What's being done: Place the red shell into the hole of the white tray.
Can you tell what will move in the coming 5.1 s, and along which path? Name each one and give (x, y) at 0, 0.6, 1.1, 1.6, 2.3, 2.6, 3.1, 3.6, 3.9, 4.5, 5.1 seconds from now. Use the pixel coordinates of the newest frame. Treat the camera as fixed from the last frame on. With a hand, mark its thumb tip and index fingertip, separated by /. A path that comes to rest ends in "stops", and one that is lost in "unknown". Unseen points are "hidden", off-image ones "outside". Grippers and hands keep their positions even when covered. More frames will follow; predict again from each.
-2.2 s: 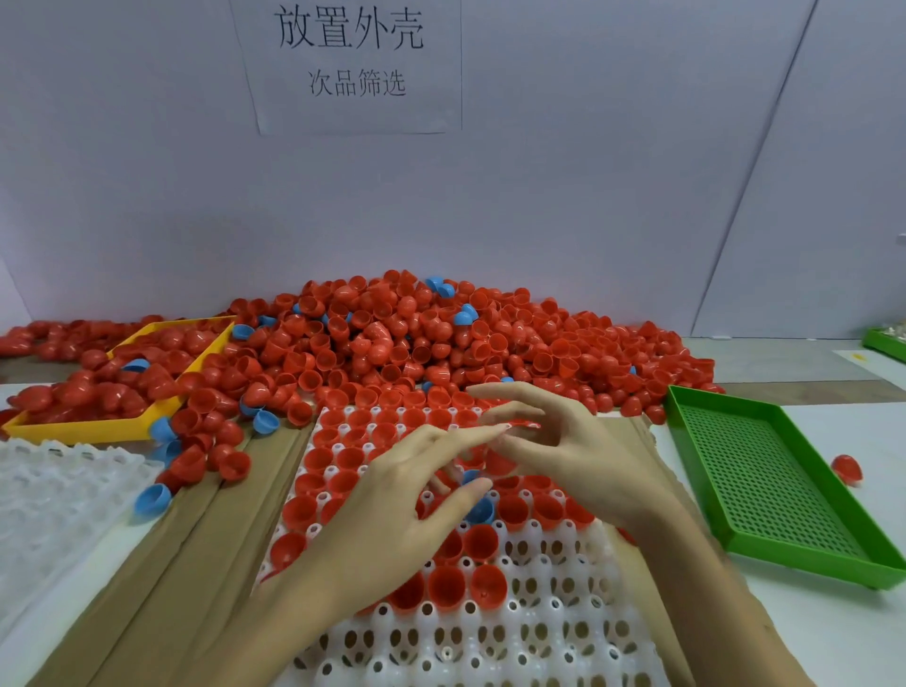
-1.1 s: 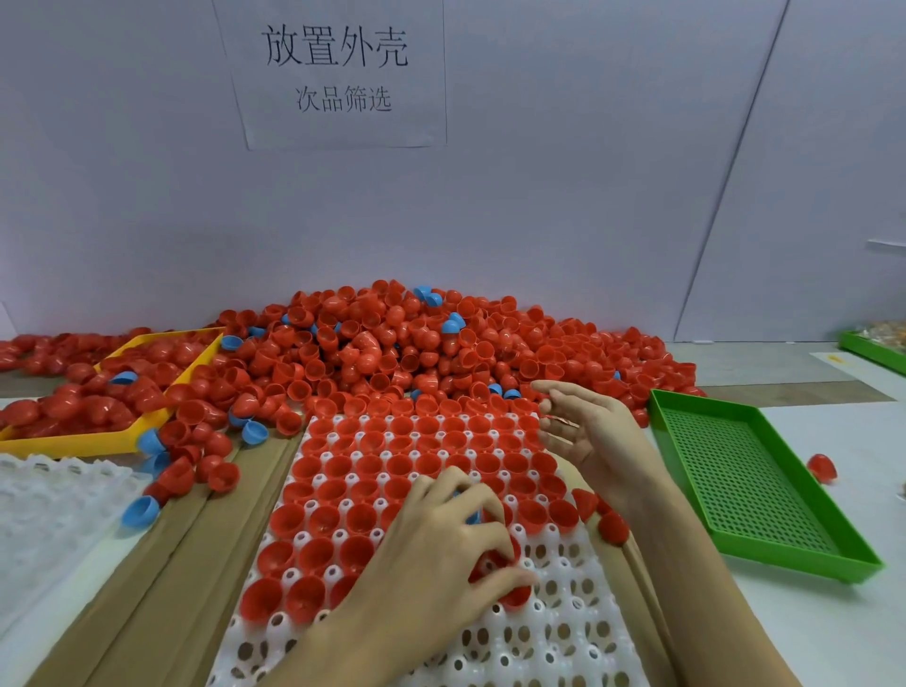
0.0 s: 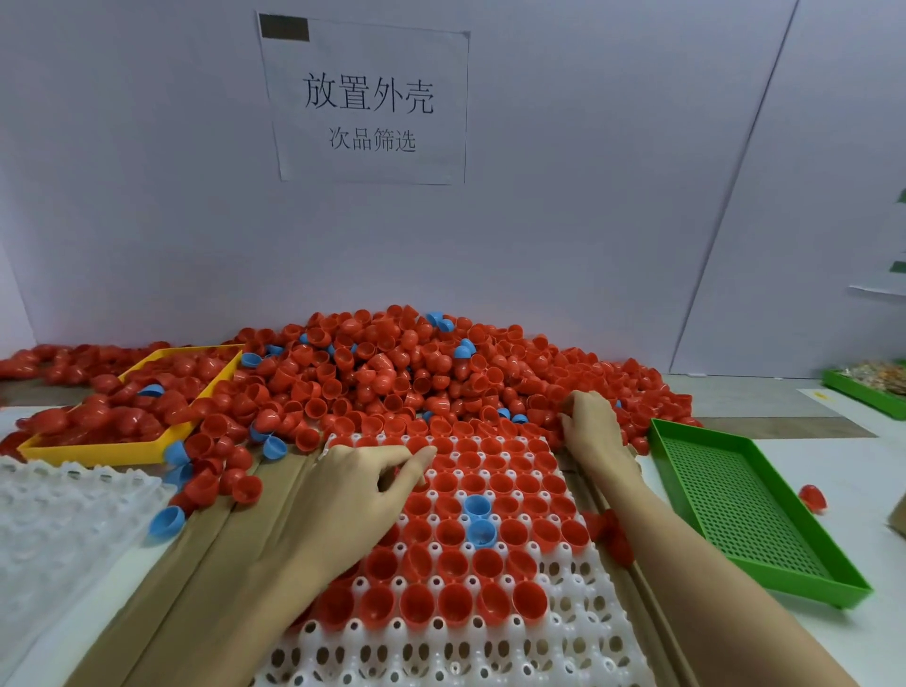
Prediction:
red plastic shell: hidden (534, 434) (505, 479) (465, 475) (458, 478) (533, 512) (568, 602) stops
left hand: (432, 449)/(408, 496) (455, 478)/(457, 481) (511, 549)/(539, 487) (480, 484)/(469, 463) (477, 487)/(472, 491) (551, 542)/(548, 527) (595, 591)/(576, 585) (605, 614)/(613, 530) (599, 604)/(606, 526) unknown
right hand: (566, 410)/(567, 408) (545, 427)/(537, 441) (513, 459)/(509, 471) (495, 486)/(480, 478) (486, 492)/(481, 492) (570, 401)/(564, 407) (607, 397)/(605, 403) (615, 411)/(593, 423) (612, 413)/(588, 425) (650, 417)/(616, 417) (646, 421)/(615, 418)

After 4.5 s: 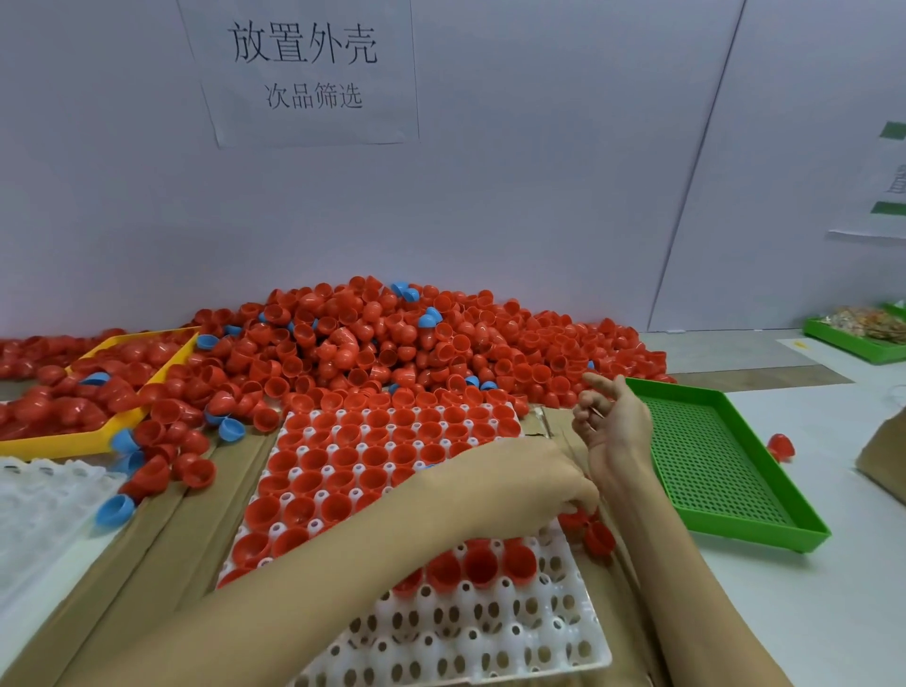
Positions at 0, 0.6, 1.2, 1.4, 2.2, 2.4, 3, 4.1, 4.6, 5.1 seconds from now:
right hand: (613, 376)/(579, 378) (609, 380)/(578, 379) (598, 377)/(566, 381) (590, 379)/(562, 383) (506, 384)/(483, 359) (519, 358)/(501, 341) (511, 389)/(505, 370) (510, 383)/(486, 384) (516, 377)/(491, 383) (507, 383)/(482, 390)

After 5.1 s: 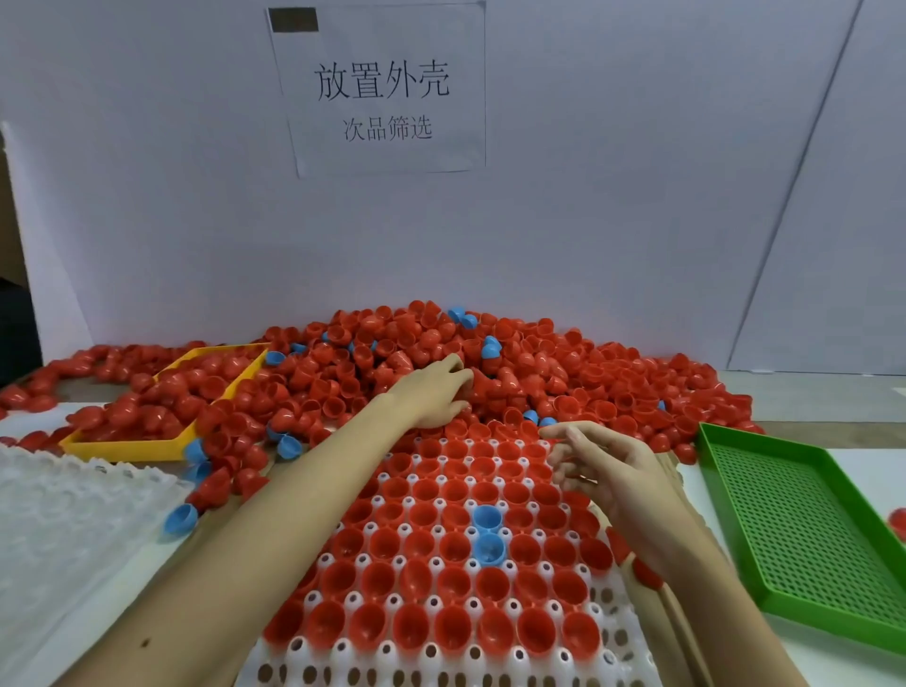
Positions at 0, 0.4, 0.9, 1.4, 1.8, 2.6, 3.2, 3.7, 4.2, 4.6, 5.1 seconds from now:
red plastic shell: hidden hidden (452, 497) (507, 504) (515, 533) (631, 645) (624, 639) stops
red plastic shell: hidden hidden hidden hidden hidden hidden hidden hidden (295, 421) (446, 438) (489, 485)
left hand: (467, 397)/(465, 381) (450, 393)/(439, 391) (502, 502)/(477, 473) (495, 513)/(473, 494) (511, 518)/(521, 507) (615, 625)/(614, 625) (471, 506)/(487, 497) (296, 446)/(304, 417) (294, 428)/(297, 405) (415, 461)/(418, 400) (464, 500)/(472, 457)
right hand: (571, 426)/(542, 430) (576, 430)/(545, 432) (537, 466)/(520, 451) (517, 504)/(495, 484) (526, 537)/(509, 505) (593, 416)/(563, 431) (605, 416)/(576, 433) (601, 417)/(574, 436) (598, 420)/(569, 439) (556, 446)/(540, 433) (516, 489)/(504, 486)

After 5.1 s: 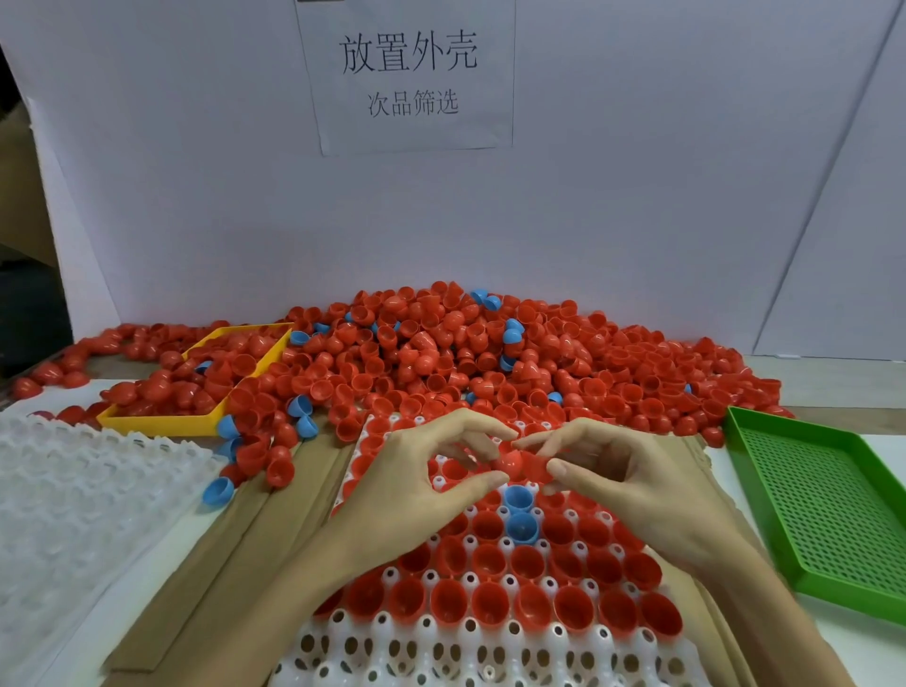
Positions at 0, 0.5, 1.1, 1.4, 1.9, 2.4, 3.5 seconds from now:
red plastic shell: (515, 465) (511, 465) (518, 476) (474, 476) (326, 591) outside (287, 671)
red plastic shell: hidden hidden hidden hidden hidden (305, 663) (309, 625)
left hand: (503, 476)/(511, 434) (494, 472)/(507, 431) (499, 466)/(514, 472) (470, 460)/(464, 425) (338, 573)/(360, 548) outside/(338, 656) (341, 425)/(362, 405)
right hand: (552, 467)/(540, 464) (544, 474)/(535, 466) (544, 463)/(528, 433) (578, 427)/(556, 429) (621, 412)/(597, 405) (620, 411)/(594, 404) (627, 405)/(594, 402)

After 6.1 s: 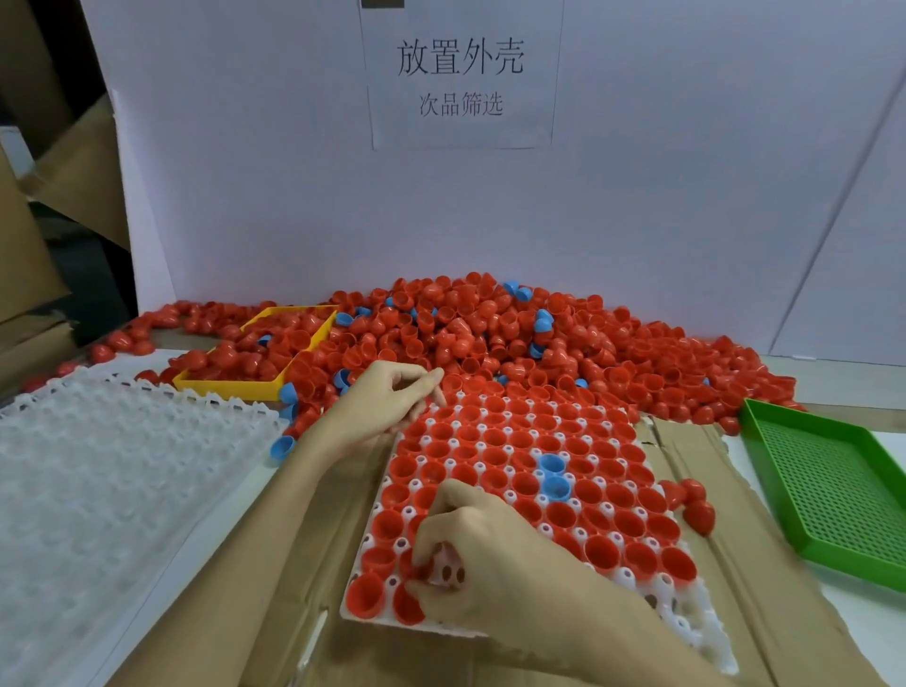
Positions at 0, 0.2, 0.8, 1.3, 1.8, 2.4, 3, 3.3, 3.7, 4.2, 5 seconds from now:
white perforated tray: (527, 499) (527, 499) (530, 489) (530, 479) (538, 468) stops
red plastic shell: hidden (413, 581) (438, 552) stops
red plastic shell: hidden hidden hidden hidden hidden hidden (551, 395) (539, 426) (533, 421) (521, 448) hidden

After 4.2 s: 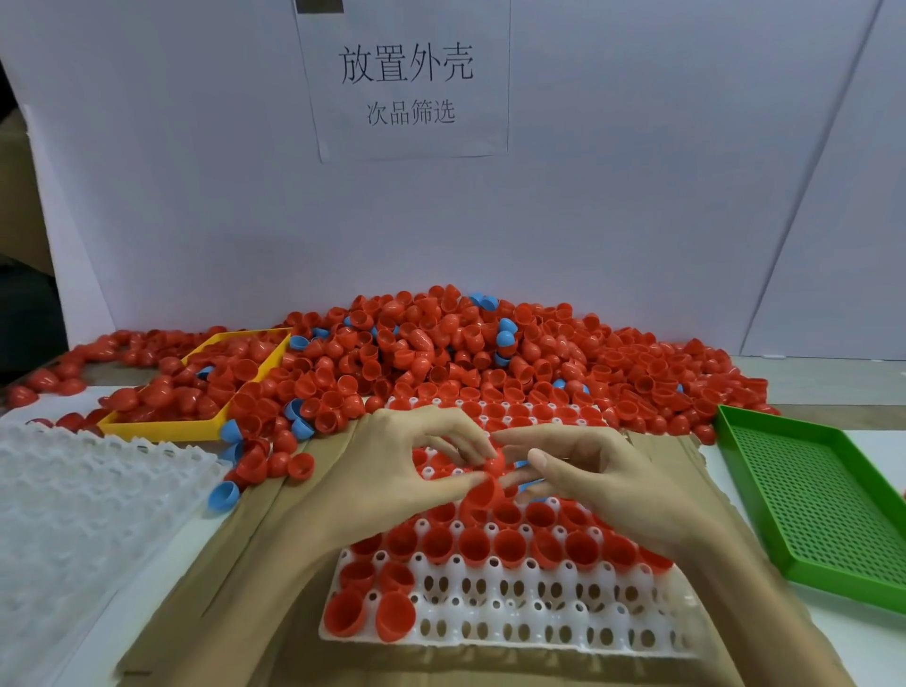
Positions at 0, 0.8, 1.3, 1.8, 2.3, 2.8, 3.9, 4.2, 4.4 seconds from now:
red plastic shell: (483, 484) hidden hidden (429, 623) stops
red plastic shell: (655, 513) (655, 513) (655, 513) (660, 508) (646, 441) (525, 472) hidden hidden hidden

